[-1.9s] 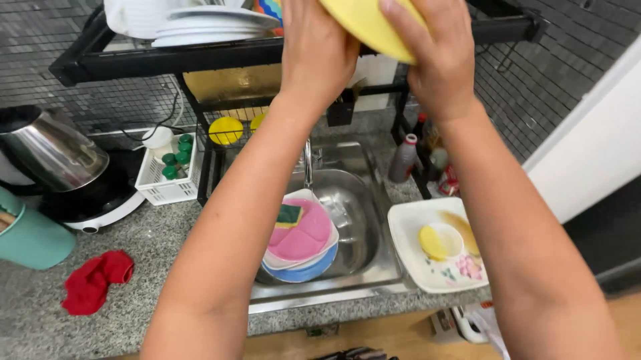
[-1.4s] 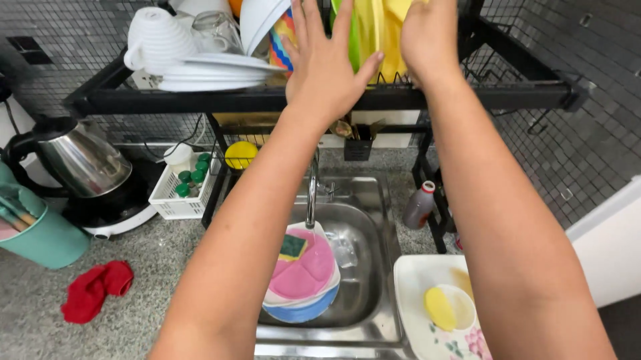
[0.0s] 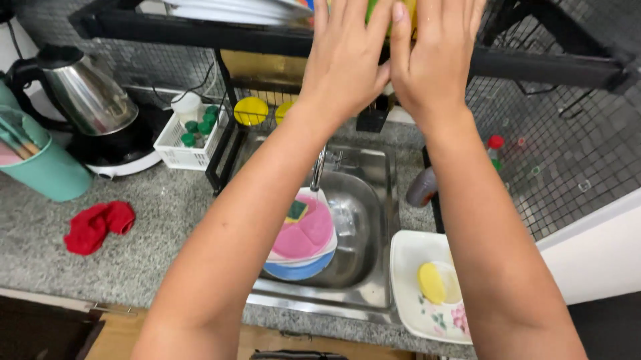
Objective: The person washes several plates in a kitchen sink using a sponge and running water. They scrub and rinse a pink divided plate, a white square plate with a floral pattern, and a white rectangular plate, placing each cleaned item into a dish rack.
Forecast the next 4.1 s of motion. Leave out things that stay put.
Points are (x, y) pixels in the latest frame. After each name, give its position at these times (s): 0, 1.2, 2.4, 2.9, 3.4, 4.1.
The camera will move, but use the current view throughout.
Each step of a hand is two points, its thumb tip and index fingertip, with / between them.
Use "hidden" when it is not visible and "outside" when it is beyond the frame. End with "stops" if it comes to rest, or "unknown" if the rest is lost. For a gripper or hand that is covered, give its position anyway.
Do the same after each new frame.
pink divided plate: (302, 229) (289, 212) stops
left hand: (397, 47)/outside (283, 239)/(286, 226) (317, 198)/(318, 199) (315, 203)/(319, 202) (315, 203)/(318, 203) (312, 204)/(313, 204)

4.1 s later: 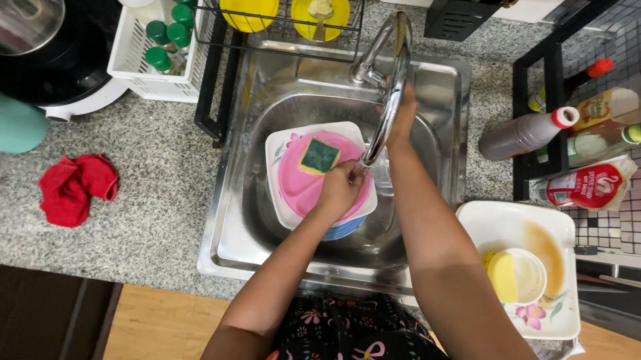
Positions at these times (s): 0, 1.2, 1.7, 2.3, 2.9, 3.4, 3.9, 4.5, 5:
pink divided plate: (320, 176) (334, 171) (310, 164) (304, 166) (324, 177) (305, 166) (337, 181) (370, 184) (361, 181)
green and yellow sponge: (319, 157) (320, 149) (333, 175) (332, 191) (317, 159) (294, 209) (406, 184) (350, 221) (347, 176)
chrome faucet handle: (389, 88) (393, 100) stops
left hand: (360, 173)/(361, 173) (291, 173)/(296, 159) (264, 177)/(279, 166) (253, 175)/(264, 163) (270, 175)/(278, 165) (255, 174)/(266, 165) (286, 174)/(297, 172) (339, 155)/(365, 166) (322, 161)/(353, 161)
right hand: (409, 87)/(394, 80) (314, 174)/(312, 144) (326, 200)/(322, 175) (324, 211)/(319, 193) (315, 174)/(308, 162) (300, 225)/(293, 211) (390, 186)/(394, 174) (356, 235)/(351, 211) (343, 192)/(348, 163)

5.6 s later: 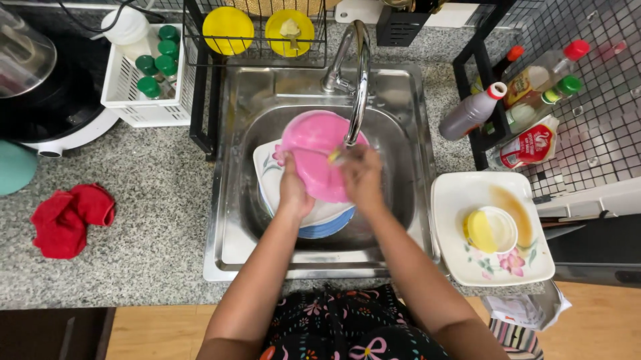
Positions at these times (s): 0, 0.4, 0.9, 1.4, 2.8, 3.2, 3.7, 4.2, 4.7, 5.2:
pink divided plate: (324, 156) (313, 158) (336, 177) (325, 169) (341, 181) (344, 193) (339, 186) (329, 183) (328, 183) (339, 155)
green and yellow sponge: (339, 157) (339, 174) (336, 132) (348, 136) hidden hidden hidden hidden hidden (325, 216)
left hand: (284, 153)/(307, 144) (268, 157)/(287, 148) (294, 166)/(317, 163) (286, 164)/(310, 158) (294, 165)/(313, 167) (300, 170)/(313, 172) (291, 177)/(305, 173) (284, 185)/(299, 179) (276, 186)/(295, 182) (313, 186)/(309, 177)
right hand: (339, 175)/(334, 171) (341, 186)/(336, 177) (334, 147)/(331, 134) (351, 142)/(353, 140) (381, 164)/(384, 147) (327, 175)/(316, 154) (313, 171)/(309, 152) (324, 197)/(315, 178) (359, 188)/(374, 169) (367, 185)/(365, 176)

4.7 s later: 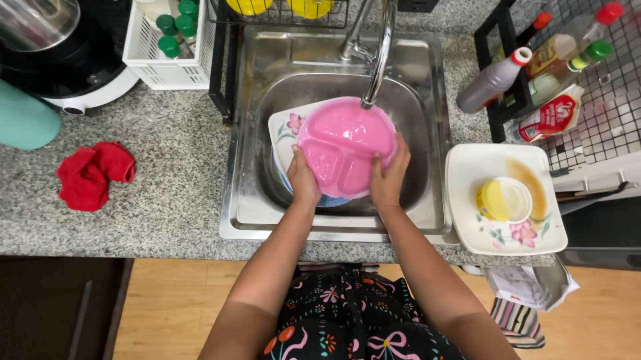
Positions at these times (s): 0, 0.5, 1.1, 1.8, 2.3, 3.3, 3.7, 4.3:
pink divided plate: (347, 147) (359, 120) (349, 114) (337, 115) (334, 117) (339, 118) (335, 114) (325, 119)
left hand: (293, 147)/(312, 145) (331, 150)/(327, 142) (320, 146)/(319, 132) (325, 147)/(323, 136) (342, 156)/(342, 149) (328, 148)/(324, 135) (302, 145)/(307, 132) (336, 151)/(328, 139)
right hand: (378, 152)/(395, 134) (386, 151)/(384, 143) (384, 157)/(382, 152) (374, 148)/(367, 141) (357, 159)/(354, 145) (362, 155)/(360, 148) (378, 146)/(369, 143) (357, 154)/(351, 146)

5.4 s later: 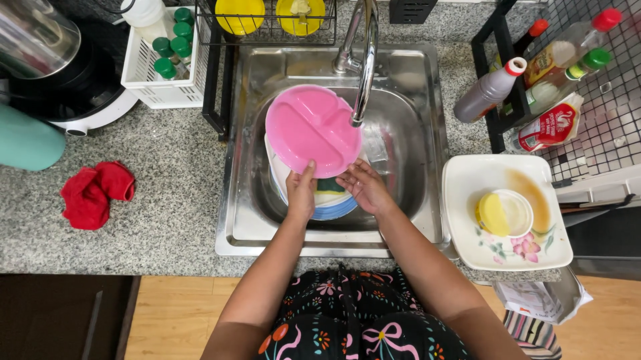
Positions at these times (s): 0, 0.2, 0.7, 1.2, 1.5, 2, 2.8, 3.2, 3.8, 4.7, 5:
pink divided plate: (314, 131) (319, 136) (321, 135) (324, 139) (320, 138) (313, 125) (332, 152) (340, 144) (307, 146) (350, 178) (355, 169)
left hand: (311, 163)/(312, 158) (307, 164)/(311, 165) (320, 166)/(317, 157) (318, 170)/(319, 165) (306, 165)/(306, 158) (300, 160)/(295, 148) (291, 158)/(299, 150) (298, 156)/(307, 151) (258, 162)/(274, 154) (309, 146)/(319, 149) (340, 137)/(343, 139)
right hand: (353, 165)/(347, 160) (358, 161)/(354, 156) (356, 165)/(353, 158) (371, 157)/(365, 154) (364, 160)/(359, 153) (358, 152)/(353, 146) (381, 154)/(365, 149) (386, 153)/(375, 146) (361, 152)/(353, 147) (396, 153)/(383, 152) (403, 160)/(394, 159)

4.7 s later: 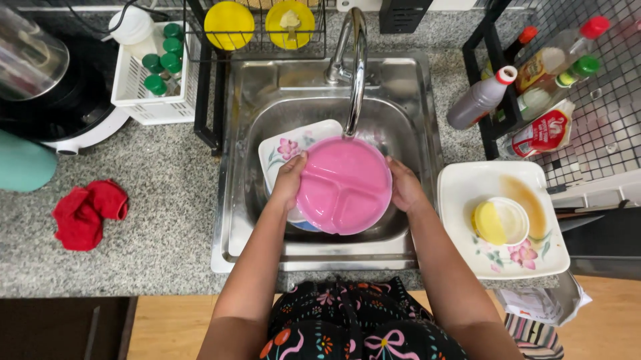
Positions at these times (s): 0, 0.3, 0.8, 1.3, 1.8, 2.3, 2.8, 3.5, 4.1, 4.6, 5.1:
pink divided plate: (344, 185) (349, 176) (347, 173) (327, 157) (367, 150) (358, 159) (361, 150) (367, 175) (372, 135) (328, 136) (339, 148)
left hand: (303, 155)/(312, 157) (332, 145)/(336, 146) (323, 146)/(327, 148) (274, 147)/(291, 151) (345, 147)/(355, 152) (309, 141)/(334, 140) (322, 150)/(338, 149) (329, 166)/(338, 160) (338, 156)/(340, 151) (295, 151)/(298, 146) (298, 147)/(308, 150)
right hand: (388, 158)/(375, 158) (396, 165)/(387, 164) (396, 160)/(388, 159) (367, 160)/(358, 158) (373, 165)/(368, 152) (346, 208)/(337, 188) (395, 156)/(422, 131) (405, 154)/(394, 150) (400, 162)/(413, 139) (366, 170)/(362, 161) (378, 162)/(371, 160)

